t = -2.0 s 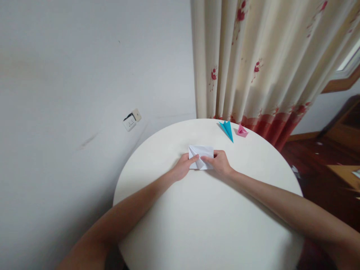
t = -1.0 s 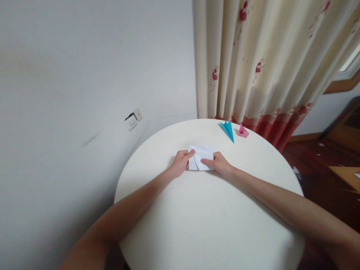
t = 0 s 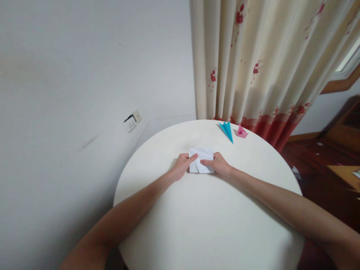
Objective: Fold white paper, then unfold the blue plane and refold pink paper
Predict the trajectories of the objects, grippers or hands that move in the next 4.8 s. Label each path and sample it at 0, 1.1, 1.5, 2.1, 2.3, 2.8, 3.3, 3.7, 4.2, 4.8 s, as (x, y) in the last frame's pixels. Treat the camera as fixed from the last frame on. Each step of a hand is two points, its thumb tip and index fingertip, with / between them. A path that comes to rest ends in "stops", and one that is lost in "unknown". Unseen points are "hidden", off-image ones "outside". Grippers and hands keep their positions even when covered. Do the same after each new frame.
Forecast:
white folded paper: (201, 160) (200, 159) (200, 159) (201, 153) (199, 152) (200, 152) (202, 153) stops
left hand: (198, 154)/(199, 159) (200, 157)/(200, 159) (198, 154)/(198, 160) (198, 157)/(194, 146) (194, 154)/(190, 144) (194, 153)/(192, 146) (195, 153)/(193, 150) (196, 154)/(194, 155) (192, 151)/(191, 154) (194, 159)/(198, 159)
right hand: (200, 162)/(200, 161) (201, 159)/(201, 160) (201, 160)/(201, 161) (204, 154)/(204, 153) (201, 160)/(210, 138) (211, 149)/(209, 143) (212, 149)/(209, 146) (212, 149)/(209, 146) (210, 149)/(208, 146) (210, 151)/(210, 153)

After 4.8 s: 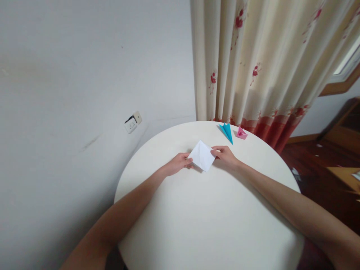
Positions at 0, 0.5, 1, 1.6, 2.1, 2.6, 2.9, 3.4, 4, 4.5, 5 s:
white folded paper: (202, 155) (204, 157) (206, 161) (205, 169) (204, 165) (204, 159) (203, 159) (201, 161) stops
left hand: (194, 159)/(198, 160) (193, 162)/(196, 166) (193, 164)/(194, 168) (195, 167)/(197, 171) (196, 167)/(196, 169) (202, 168)/(202, 168) (203, 166)/(204, 165) (202, 164)/(203, 150) (199, 164)/(203, 158) (201, 169)/(203, 158) (201, 170)/(204, 160)
right hand: (210, 152)/(210, 154) (215, 153)/(213, 157) (216, 160)/(212, 162) (217, 168)/(212, 172) (213, 167)/(209, 169) (212, 148)/(210, 151) (211, 147)/(209, 150) (213, 159)/(207, 158) (205, 165)/(200, 156) (201, 168)/(202, 156) (215, 158)/(215, 147)

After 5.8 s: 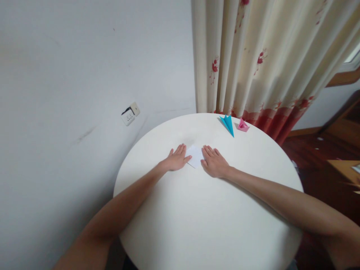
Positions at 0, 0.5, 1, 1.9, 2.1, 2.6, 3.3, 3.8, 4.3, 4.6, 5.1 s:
white folded paper: (196, 157) (196, 157) (196, 157) (196, 157) (196, 157) (196, 157) (203, 163) (200, 161) (200, 161) (200, 161) (204, 160)
left hand: (190, 155)/(187, 146) (200, 162)/(202, 151) (200, 163)/(204, 153) (201, 164)/(204, 153) (202, 164)/(203, 151) (195, 151)/(198, 146) (198, 166)/(204, 155) (200, 165)/(205, 155) (194, 163)/(193, 151) (191, 154)/(194, 147) (197, 169)/(204, 160)
right hand: (203, 160)/(203, 149) (204, 158)/(204, 148) (220, 146)/(219, 137) (213, 151)/(212, 140) (203, 158)/(203, 147) (202, 159)/(204, 147) (209, 156)/(205, 147) (210, 150)/(206, 140) (204, 159)/(203, 148) (204, 158)/(204, 148) (208, 155)/(208, 146)

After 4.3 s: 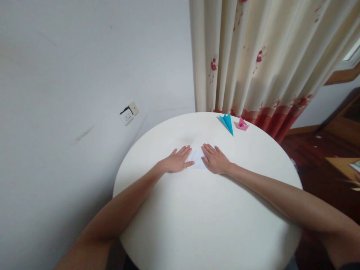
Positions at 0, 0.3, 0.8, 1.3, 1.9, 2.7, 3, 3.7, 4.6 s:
left hand: (194, 162)/(193, 149) (191, 152)/(193, 145) (196, 168)/(203, 159) (192, 165)/(200, 160) (191, 164)/(200, 159) (192, 158)/(197, 158) (193, 154)/(197, 152) (194, 152)/(200, 149) (192, 148)/(196, 148)
right hand: (203, 158)/(202, 147) (204, 157)/(203, 146) (207, 154)/(207, 145) (207, 154)/(206, 145) (209, 146)/(205, 144) (211, 143)/(206, 141) (210, 142)/(207, 137) (208, 150)/(203, 143) (201, 168)/(197, 145)

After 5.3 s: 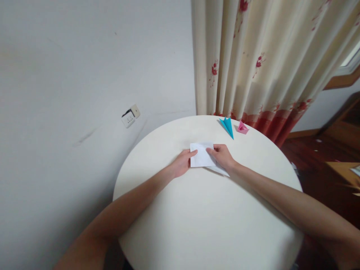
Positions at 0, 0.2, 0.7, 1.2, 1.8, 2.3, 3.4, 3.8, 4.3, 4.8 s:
left hand: (198, 150)/(203, 149) (196, 149)/(200, 151) (192, 144)/(195, 150) (197, 149)/(198, 151) (193, 146)/(198, 146) (192, 146)/(198, 148) (199, 151)/(203, 153) (200, 151)/(203, 154) (190, 142)/(196, 145) (197, 147)/(202, 148)
right hand: (206, 149)/(204, 151) (206, 151)/(201, 147) (206, 156)/(198, 154) (202, 159)/(200, 148) (205, 153)/(203, 147) (206, 150)/(206, 146) (200, 154)/(200, 152) (198, 161)/(200, 164) (199, 161)/(200, 165) (200, 153)/(203, 163)

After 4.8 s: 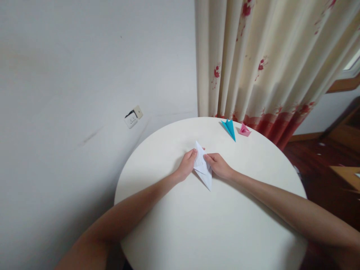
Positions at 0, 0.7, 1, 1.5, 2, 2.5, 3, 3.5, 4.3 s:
white folded paper: (202, 165) (202, 166) (205, 159) (202, 155) (203, 155) (204, 156) (203, 159) (202, 163) (204, 171)
left hand: (199, 149)/(204, 150) (202, 152)/(207, 153) (206, 160)/(198, 141) (196, 150)/(193, 140) (196, 150)/(195, 144) (196, 150)/(195, 152) (195, 150)/(194, 151) (193, 161)/(197, 156) (196, 162)/(201, 165)
right hand: (203, 156)/(205, 166) (201, 160)/(204, 168) (205, 153)/(205, 160) (209, 152)/(208, 143) (212, 151)/(210, 142) (212, 151)/(210, 145) (211, 151)/(211, 153) (211, 155)/(211, 157) (208, 157)/(205, 160)

